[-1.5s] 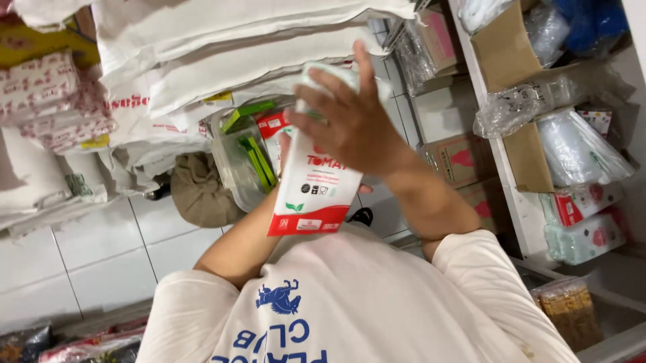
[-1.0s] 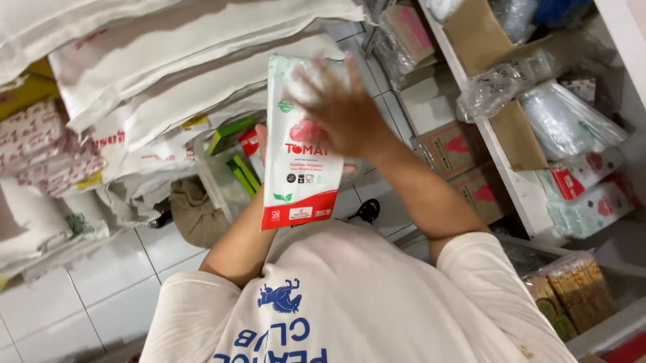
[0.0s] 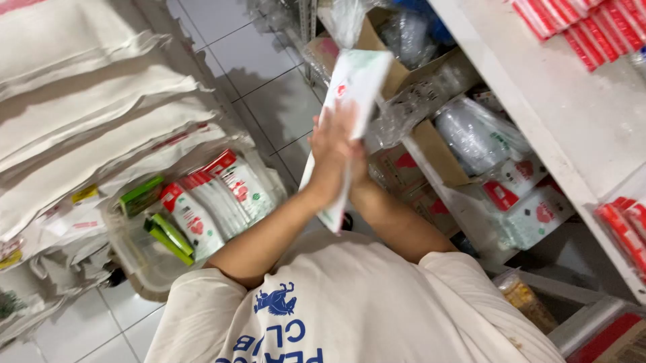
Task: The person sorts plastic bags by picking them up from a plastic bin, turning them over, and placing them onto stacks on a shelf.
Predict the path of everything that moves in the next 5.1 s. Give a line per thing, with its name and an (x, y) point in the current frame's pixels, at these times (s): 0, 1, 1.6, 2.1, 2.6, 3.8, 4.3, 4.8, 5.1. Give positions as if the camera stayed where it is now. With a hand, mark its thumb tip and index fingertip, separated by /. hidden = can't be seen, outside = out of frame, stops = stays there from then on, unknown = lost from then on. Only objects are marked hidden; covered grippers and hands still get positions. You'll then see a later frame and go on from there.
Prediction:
white and red TOMAT plastic bag pack: (343, 136) (503, 122) outside outside outside outside hidden hidden hidden
left hand: (349, 151)/(343, 114) (498, 112)/(491, 62) outside outside outside (464, 7)/outside (287, 134)/(288, 120) (128, 212)/(137, 202) (175, 209)/(183, 208)
right hand: (356, 147)/(345, 102) (499, 106)/(459, 91) (536, 54)/(521, 39) (637, 10)/outside outside (540, 35)/(530, 8) (361, 96)/(344, 85) (237, 163)/(227, 162) (225, 190)/(222, 190)

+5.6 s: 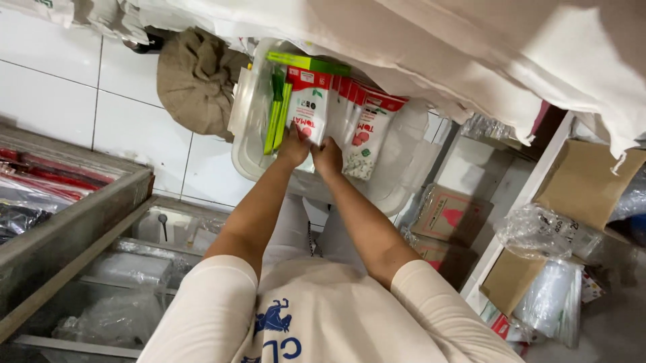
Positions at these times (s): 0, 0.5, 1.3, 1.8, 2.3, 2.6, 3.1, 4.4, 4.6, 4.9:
white and red TOMAT plastic bag pack: (307, 116) (317, 179) (484, 283) (564, 269) (607, 309) (612, 326) outside outside outside outside
left hand: (316, 130)/(295, 109) (291, 139)/(305, 148) (546, 353)/(562, 333) outside outside outside outside outside outside outside
right hand: (311, 144)/(319, 145) (340, 195)/(353, 191) outside outside outside outside outside outside outside outside

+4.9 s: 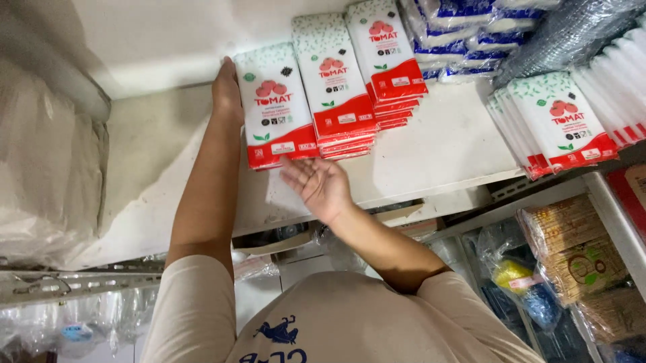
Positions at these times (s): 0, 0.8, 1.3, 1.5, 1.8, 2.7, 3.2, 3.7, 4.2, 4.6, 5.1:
white and red TOMAT plastic bag pack: (275, 105) (271, 98) (221, 132) (221, 132) (221, 132) hidden hidden hidden hidden hidden hidden
left hand: (226, 58)/(245, 55) (235, 82)/(244, 79) (179, 232)/(178, 206) (184, 318)/(173, 290) outside outside outside outside outside outside outside
right hand: (315, 161)/(304, 161) (270, 197)/(261, 184) (281, 233)/(270, 228) (273, 265)/(260, 264) (250, 334)/(237, 338) outside outside outside outside outside outside

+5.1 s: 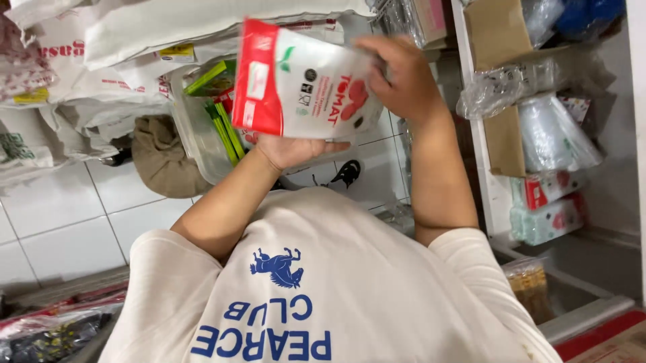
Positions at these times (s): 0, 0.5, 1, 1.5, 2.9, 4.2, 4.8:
white and red TOMAT plastic bag pack: (308, 86) (330, 113) (357, 91) (393, 91) outside outside outside
left hand: (282, 74)/(337, 74) (298, 75)/(355, 66) (320, 78)/(373, 72) (392, 91)/(418, 61) outside outside outside
right hand: (370, 71)/(360, 54) (338, 121)/(323, 106) (356, 136)/(350, 99) (372, 150)/(412, 88) outside outside outside

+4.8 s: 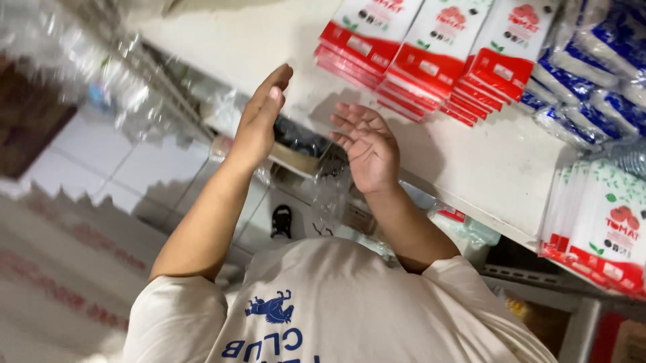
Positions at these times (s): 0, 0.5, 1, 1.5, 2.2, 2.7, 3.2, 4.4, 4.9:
white and red TOMAT plastic bag pack: outside outside outside (138, 340) (147, 337) outside outside (296, 229) (373, 160)
left hand: (276, 88)/(285, 66) (167, 263)/(171, 241) outside (125, 352)/(126, 353) (120, 356)/(124, 343) outside outside (275, 229)/(281, 207) (395, 240)/(420, 186)
right hand: (361, 129)/(354, 108) (260, 210)/(244, 194) (125, 329)/(116, 329) (136, 348)/(139, 341) (146, 337)/(142, 331) outside outside (293, 283)/(286, 213) (419, 189)/(374, 146)

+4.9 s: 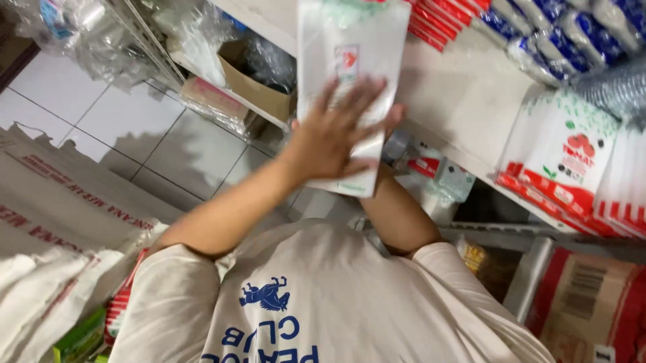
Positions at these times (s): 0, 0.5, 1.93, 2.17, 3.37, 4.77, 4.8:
white and red TOMAT plastic bag pack: (348, 93) (338, 29) hidden outside hidden hidden hidden
white and red TOMAT plastic bag pack: (123, 322) (123, 322) (123, 322) (123, 322) (123, 322) (146, 298) (145, 297)
left hand: (370, 164)/(392, 106) outside unknown
right hand: (392, 114)/(349, 78) (346, 37)/(363, 3) (455, 29)/(453, 10) (451, 33)/(446, 15) (141, 225)/(126, 224) (142, 318)/(147, 316) (143, 318)/(147, 315)

